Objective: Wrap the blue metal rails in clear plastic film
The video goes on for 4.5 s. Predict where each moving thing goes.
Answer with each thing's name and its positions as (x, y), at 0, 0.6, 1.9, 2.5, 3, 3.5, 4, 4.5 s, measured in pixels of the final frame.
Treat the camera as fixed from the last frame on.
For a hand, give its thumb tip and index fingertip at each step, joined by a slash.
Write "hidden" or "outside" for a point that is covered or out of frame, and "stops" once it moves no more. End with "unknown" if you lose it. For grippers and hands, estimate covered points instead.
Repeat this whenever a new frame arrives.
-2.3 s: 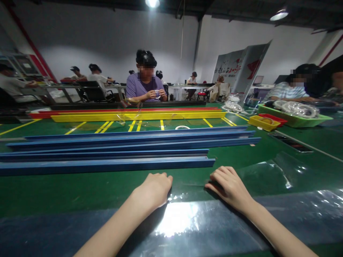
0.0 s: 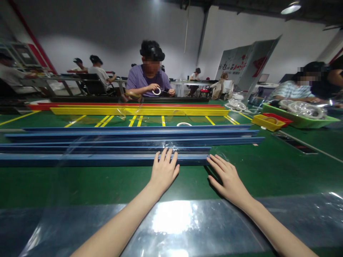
clear plastic film sheet: (119, 155) (114, 155) (109, 154) (106, 154) (110, 156) (114, 155) stops
left hand: (178, 164)/(178, 153) (159, 160)/(166, 151) unknown
right hand: (211, 176)/(207, 159) (213, 174)/(208, 160) (213, 174)/(208, 159) (210, 178)/(204, 161) (217, 169)/(215, 161) (216, 171)/(213, 158) stops

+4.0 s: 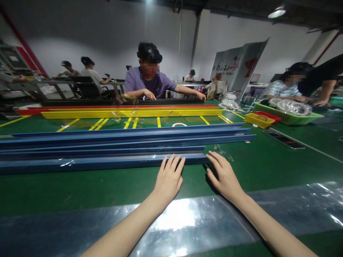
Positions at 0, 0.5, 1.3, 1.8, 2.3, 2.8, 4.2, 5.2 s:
long blue metal channel rail: (101, 161) (101, 161) (101, 161) (101, 161) (101, 161) (101, 161) (100, 161) (111, 156)
left hand: (179, 173)/(185, 159) (181, 173)/(185, 159) (181, 174)/(185, 158) (182, 175)/(187, 159) (179, 172)/(181, 156) (181, 173)/(187, 159) (171, 156)/(175, 152) (174, 160)/(175, 154)
right hand: (209, 170)/(205, 156) (209, 170)/(205, 157) (208, 175)/(200, 162) (210, 172)/(204, 157) (210, 172)/(203, 158) (210, 168)/(209, 153) (211, 162)/(206, 154) (208, 160)/(204, 153)

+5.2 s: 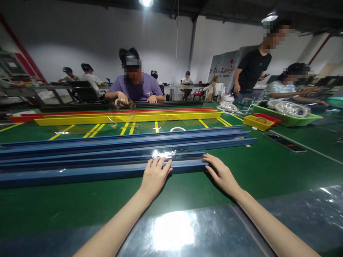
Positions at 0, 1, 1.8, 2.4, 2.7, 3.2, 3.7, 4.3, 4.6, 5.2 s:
long blue metal channel rail: (100, 170) (101, 169) (101, 171) (100, 170) (99, 171) (100, 171) (99, 170) (98, 171) (97, 172) (85, 176)
clear plastic film sheet: (107, 167) (108, 167) (108, 168) (107, 167) (106, 168) (107, 168) (106, 167) (106, 168) (105, 168) (97, 168)
left hand: (171, 168)/(172, 162) (171, 168)/(168, 167) (171, 169)/(168, 167) (171, 168)/(167, 169) (171, 168)/(166, 169) (171, 168)/(166, 170) (171, 168)/(165, 170) (171, 168)/(165, 170) (168, 165)/(167, 167) (161, 157)/(165, 156)
right hand: (208, 168)/(203, 160) (208, 168)/(203, 162) (206, 168)/(203, 164) (206, 168)/(205, 166) (206, 168)/(206, 165) (206, 168)/(206, 166) (206, 168)/(206, 165) (206, 168)/(206, 164) (208, 165)/(206, 161) (214, 158)/(206, 158)

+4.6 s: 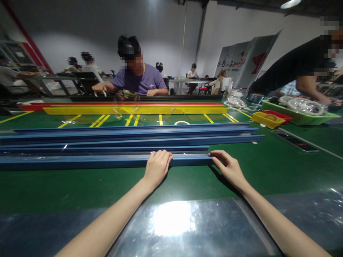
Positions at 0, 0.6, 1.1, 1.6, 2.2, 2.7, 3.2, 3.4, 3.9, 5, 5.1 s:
long blue metal channel rail: (103, 159) (92, 162) (92, 162) (92, 162) (96, 160) (102, 159) stops
clear plastic film sheet: (110, 156) (103, 155) (97, 158) (101, 157) (105, 156) (109, 156) stops
left hand: (172, 157)/(171, 158) (166, 149)/(170, 148) (165, 155)/(176, 153) (170, 157)/(178, 153) (175, 160)/(173, 160) (175, 160)/(175, 156) (171, 160)/(173, 160) (171, 160)/(172, 160) stops
right hand: (213, 158)/(210, 155) (219, 152)/(210, 152) (223, 162)/(211, 147) (209, 160)/(194, 149) (211, 163)/(204, 157) (214, 159)/(207, 155) (214, 159)/(207, 156) (213, 158)/(208, 156) (213, 159)/(207, 158) stops

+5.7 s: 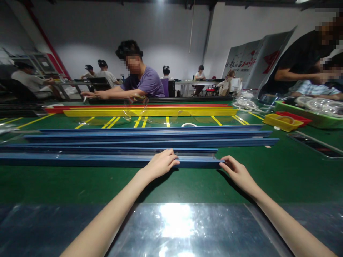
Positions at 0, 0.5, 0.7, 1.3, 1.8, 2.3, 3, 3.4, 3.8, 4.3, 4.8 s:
long blue metal channel rail: (113, 157) (112, 157) (111, 157) (105, 159) (104, 158) (106, 159) (120, 160) stops
clear plastic film sheet: (120, 155) (119, 154) (118, 155) (113, 155) (112, 155) (114, 155) (126, 157) stops
left hand: (179, 161)/(177, 162) (179, 161)/(175, 162) (179, 161)/(176, 161) (180, 161)/(176, 161) (180, 163)/(175, 162) (173, 157)/(169, 160) (173, 157)/(168, 163) stops
right hand: (220, 163)/(220, 164) (220, 164)/(218, 165) (220, 164)/(218, 165) (211, 160)/(210, 159) (190, 149)/(194, 156) (192, 149)/(196, 156) (213, 153)/(216, 162) (211, 153)/(215, 162) (206, 160)/(205, 161) (201, 164)/(198, 161) (201, 165)/(198, 162)

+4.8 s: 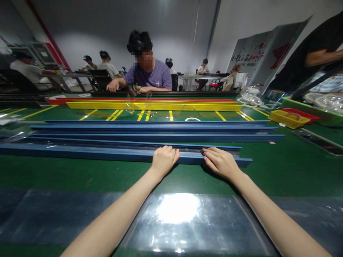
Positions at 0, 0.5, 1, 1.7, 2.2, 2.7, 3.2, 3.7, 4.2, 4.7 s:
long blue metal channel rail: (128, 152) (127, 152) (127, 152) (132, 153) (132, 153) (133, 152) (132, 153) (133, 153) (138, 153) (139, 153)
clear plastic film sheet: (133, 150) (133, 150) (132, 150) (137, 151) (137, 151) (137, 150) (136, 151) (137, 150) (142, 150) (143, 151)
right hand: (205, 158)/(202, 156) (208, 150)/(211, 156) (208, 148)/(213, 158) (220, 148)/(224, 158) (220, 148)/(224, 157) (213, 150)/(218, 158) (202, 152)/(208, 158) (205, 150)/(208, 156) (214, 149)/(217, 157) (211, 151)/(216, 158)

